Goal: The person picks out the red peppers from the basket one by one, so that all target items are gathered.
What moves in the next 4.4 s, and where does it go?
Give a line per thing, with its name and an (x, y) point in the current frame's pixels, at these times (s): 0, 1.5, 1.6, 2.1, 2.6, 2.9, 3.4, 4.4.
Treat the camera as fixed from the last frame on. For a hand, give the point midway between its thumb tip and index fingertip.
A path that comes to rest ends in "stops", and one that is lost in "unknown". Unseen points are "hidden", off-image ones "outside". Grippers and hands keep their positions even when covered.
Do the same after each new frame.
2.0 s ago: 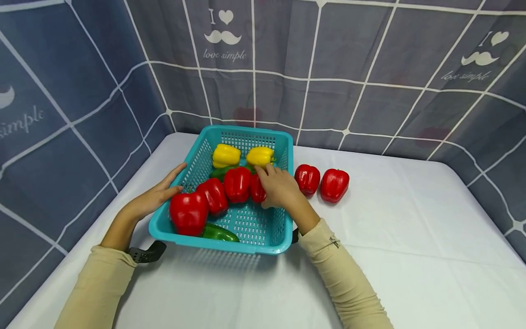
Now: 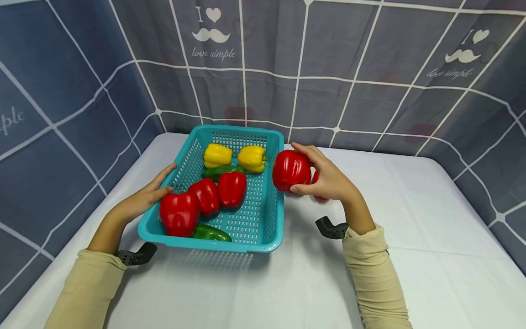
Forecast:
red bell pepper: (291, 171) (354, 176) (358, 176) (365, 178) (366, 182) (365, 185) (363, 187) (364, 191)
right hand: (290, 165) (352, 179) (355, 179) (362, 180) (362, 182) (360, 185) stops

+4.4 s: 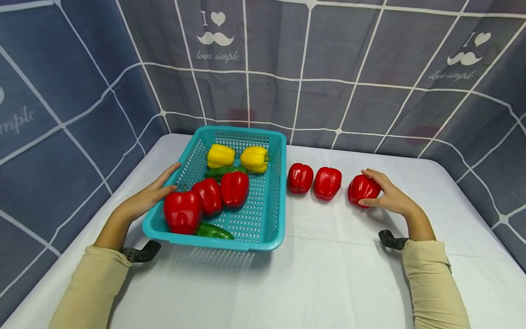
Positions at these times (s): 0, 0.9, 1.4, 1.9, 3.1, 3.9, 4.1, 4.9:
red bell pepper: (182, 211) (182, 211) (182, 211) (182, 211) (181, 212) (183, 211) (184, 210) (198, 196)
right hand: (362, 187) (334, 170) (289, 157) (218, 176) (179, 213) (178, 213) (181, 213) (196, 197)

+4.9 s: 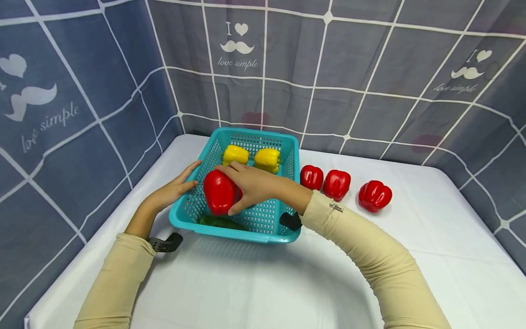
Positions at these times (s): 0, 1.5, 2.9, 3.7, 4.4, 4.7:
red bell pepper: (219, 191) (277, 182) (317, 187) (311, 204) stops
right hand: (219, 191) (276, 181) (318, 189) (309, 205) stops

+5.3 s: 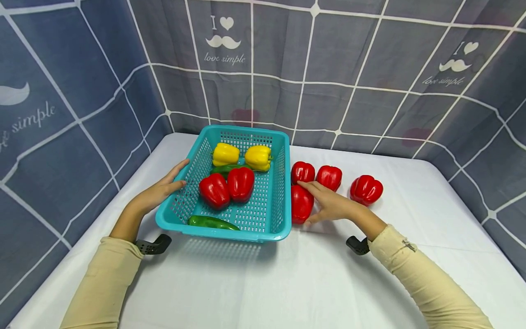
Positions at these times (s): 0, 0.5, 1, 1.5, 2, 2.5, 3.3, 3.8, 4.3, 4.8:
right hand: (300, 204) (304, 193) (293, 175) (260, 165) (238, 160) (235, 183) stops

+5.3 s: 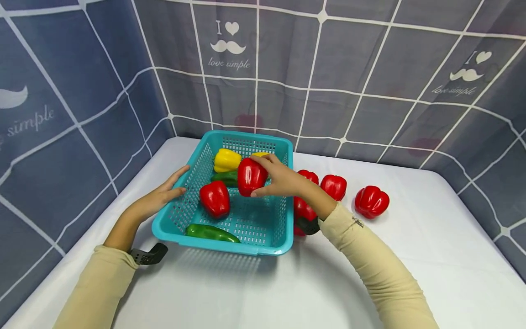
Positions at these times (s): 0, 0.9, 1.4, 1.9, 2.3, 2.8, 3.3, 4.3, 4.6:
red bell pepper: (251, 177) (293, 177) (312, 187) (339, 197) (346, 204) (338, 213) stops
right hand: (248, 177) (291, 175) (311, 186) (338, 200) (346, 207) (334, 216) stops

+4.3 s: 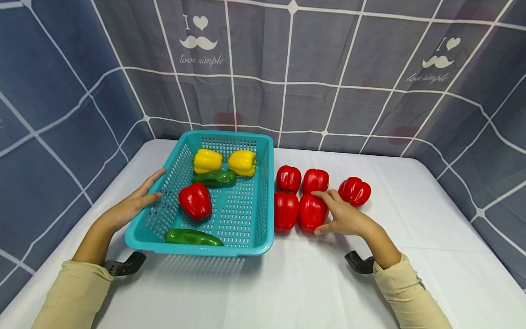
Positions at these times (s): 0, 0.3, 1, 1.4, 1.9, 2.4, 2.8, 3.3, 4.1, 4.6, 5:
red bell pepper: (195, 201) (195, 201) (195, 201) (195, 201) (195, 201) (195, 201) (195, 201) (194, 204) (199, 190) (242, 165) (282, 164)
right hand: (313, 214) (313, 213) (303, 190) (249, 166) (191, 167) (188, 185) (190, 198) (189, 204) (197, 191) (240, 165) (283, 163)

